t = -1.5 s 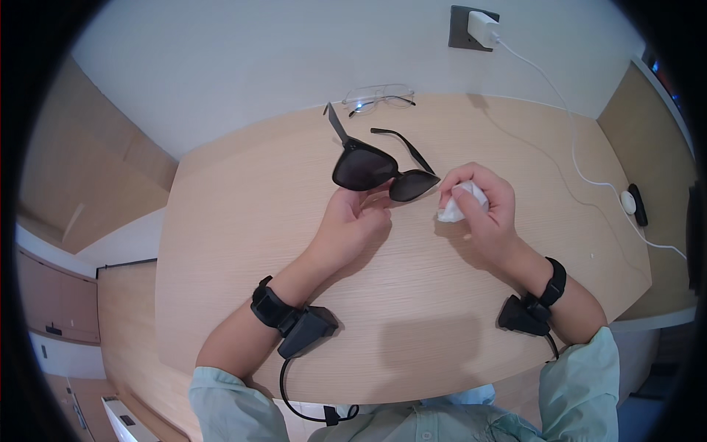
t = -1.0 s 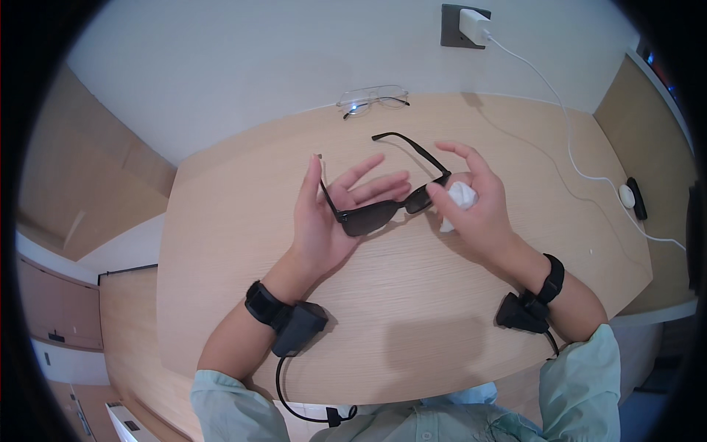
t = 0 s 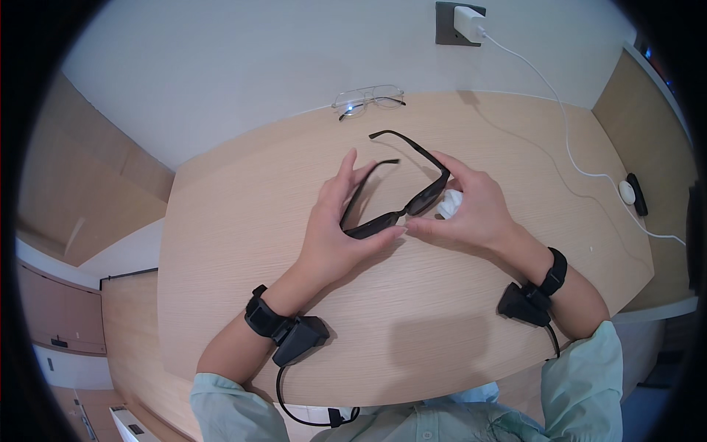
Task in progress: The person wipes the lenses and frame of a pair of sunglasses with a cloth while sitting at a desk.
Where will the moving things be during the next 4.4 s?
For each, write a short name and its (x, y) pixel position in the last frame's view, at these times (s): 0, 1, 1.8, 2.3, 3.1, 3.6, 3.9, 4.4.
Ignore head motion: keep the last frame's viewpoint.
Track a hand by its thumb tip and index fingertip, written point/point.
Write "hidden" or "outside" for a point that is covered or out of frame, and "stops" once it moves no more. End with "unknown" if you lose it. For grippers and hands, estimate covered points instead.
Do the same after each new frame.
black sunglasses: (398, 215) (396, 229) (407, 216) (393, 198) (378, 226) (379, 216) (380, 222) (383, 210)
white wiping cloth: (450, 204) (466, 233) (485, 197) (470, 172) (409, 216) (415, 230) (413, 214) (393, 238)
left hand: (398, 233)/(346, 146) (347, 184)/(379, 196) (404, 266)/(394, 170) (403, 243)/(380, 189) (410, 255)/(395, 199) (406, 256)/(396, 197) (410, 251)/(395, 197) (405, 253)/(399, 197)
right hand: (412, 223)/(424, 159) (428, 199)/(432, 225) (439, 164)/(459, 194) (467, 135)/(444, 144) (403, 225)/(396, 206) (409, 240)/(399, 222) (409, 219)/(396, 200) (395, 249)/(381, 242)

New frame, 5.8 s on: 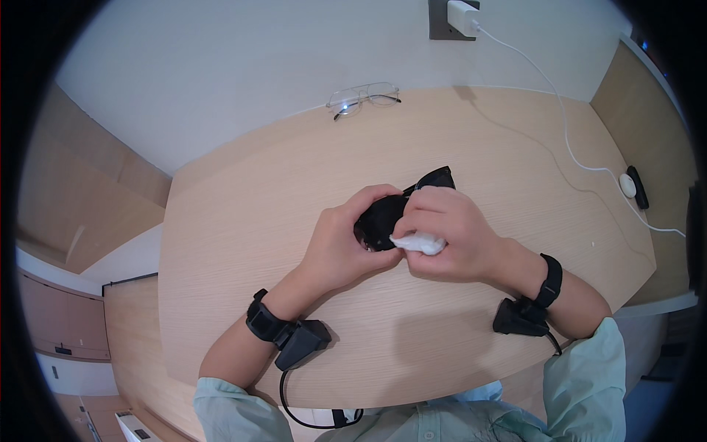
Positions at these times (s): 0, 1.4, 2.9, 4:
black sunglasses: (387, 212) (381, 225) (388, 220) (386, 219)
white wiping cloth: (419, 243) (415, 226) (410, 252) (411, 248)
right hand: (412, 247)/(405, 235) (415, 232)/(402, 219) (405, 254)/(395, 249) (407, 254)/(396, 247)

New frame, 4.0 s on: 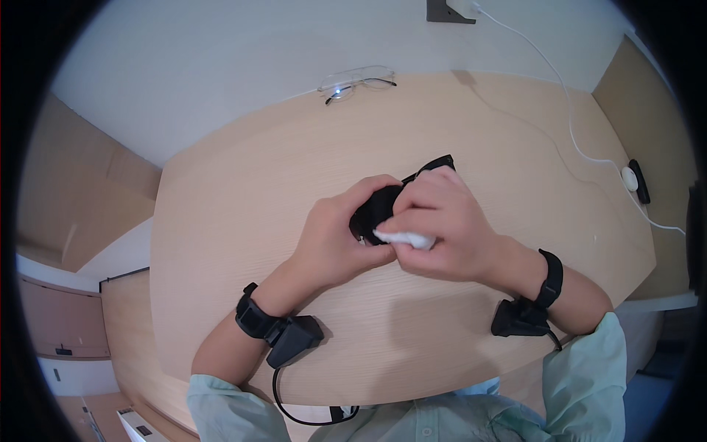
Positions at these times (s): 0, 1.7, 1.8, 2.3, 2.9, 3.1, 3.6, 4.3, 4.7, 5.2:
white wiping cloth: (407, 238) (412, 232) (409, 246) (428, 201) (417, 215) (411, 227) (422, 211) (418, 228) (411, 237) (433, 196)
right hand: (402, 244)/(390, 236) (403, 235)/(397, 224) (401, 249)/(394, 241) (413, 204)/(410, 194) (402, 218)/(400, 209) (401, 230)/(396, 222) (406, 221)/(405, 210) (404, 231)/(406, 223) (401, 243)/(403, 235) (416, 200)/(414, 190)

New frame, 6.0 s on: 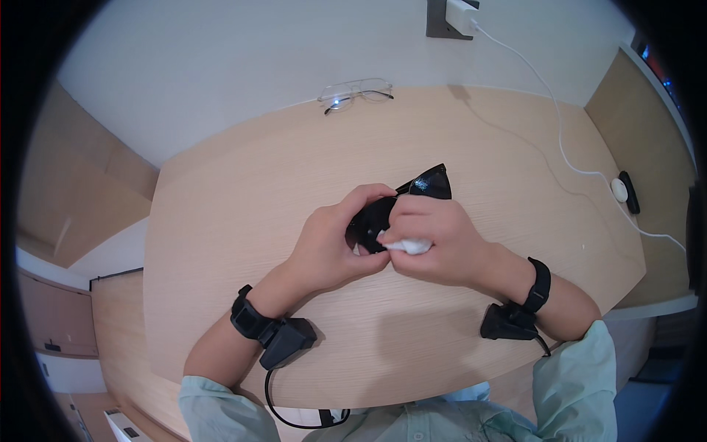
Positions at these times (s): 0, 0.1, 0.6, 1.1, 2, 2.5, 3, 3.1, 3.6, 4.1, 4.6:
white wiping cloth: (408, 245) (404, 252) (420, 202) (400, 249) (402, 238) (424, 203) (414, 210) (412, 211) (412, 200) (405, 212) (391, 246)
left hand: (386, 258)/(388, 194) (386, 254)/(390, 195) (391, 252)/(385, 190) (382, 257)/(388, 195) (388, 252)/(387, 192) (393, 253)/(387, 192) (394, 254)/(385, 193) (393, 254)/(384, 193) (398, 245)/(386, 185) (395, 254)/(386, 195) (389, 250)/(390, 191)
right hand: (395, 247)/(391, 239) (393, 256)/(389, 249) (405, 205)/(403, 195) (390, 254)/(386, 246) (392, 244)/(390, 238) (402, 204)/(401, 193) (400, 214)/(397, 200) (401, 217)/(395, 202) (405, 205)/(394, 189) (400, 217)/(387, 198) (388, 250)/(373, 238)

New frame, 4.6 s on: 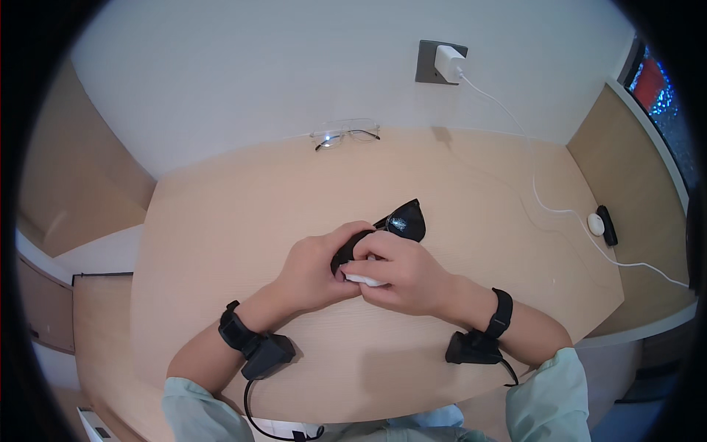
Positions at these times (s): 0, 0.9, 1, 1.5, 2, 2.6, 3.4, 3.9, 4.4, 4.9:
black sunglasses: (356, 241) (346, 253) (358, 255) (348, 251) (353, 253) (356, 252) (359, 257) (356, 251) stops
white wiping cloth: (366, 280) (376, 264) (390, 243) (374, 268) (383, 264) (373, 286) (397, 249) (378, 277) (385, 264) (385, 261)
right hand: (363, 283)/(350, 272) (373, 273)/(359, 259) (383, 247)/(374, 233) (371, 268)/(360, 255) (377, 266)/(366, 255) (370, 290)/(361, 281) (384, 258)/(377, 247) (378, 277)/(371, 273) (381, 262)/(374, 254) (379, 268)/(371, 261)

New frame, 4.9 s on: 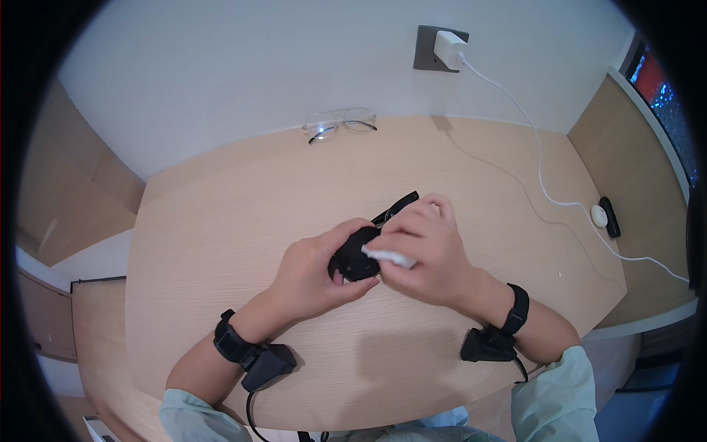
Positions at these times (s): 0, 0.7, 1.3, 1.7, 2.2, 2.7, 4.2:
white wiping cloth: (390, 256) (381, 282) (400, 242) (387, 273) (388, 261) (387, 270) (387, 256)
right hand: (383, 264)/(375, 257) (378, 278)/(372, 275) (391, 245)/(387, 235) (380, 273)/(374, 266) (382, 268)/(372, 262) (382, 269)/(373, 261) (383, 257)/(376, 252)

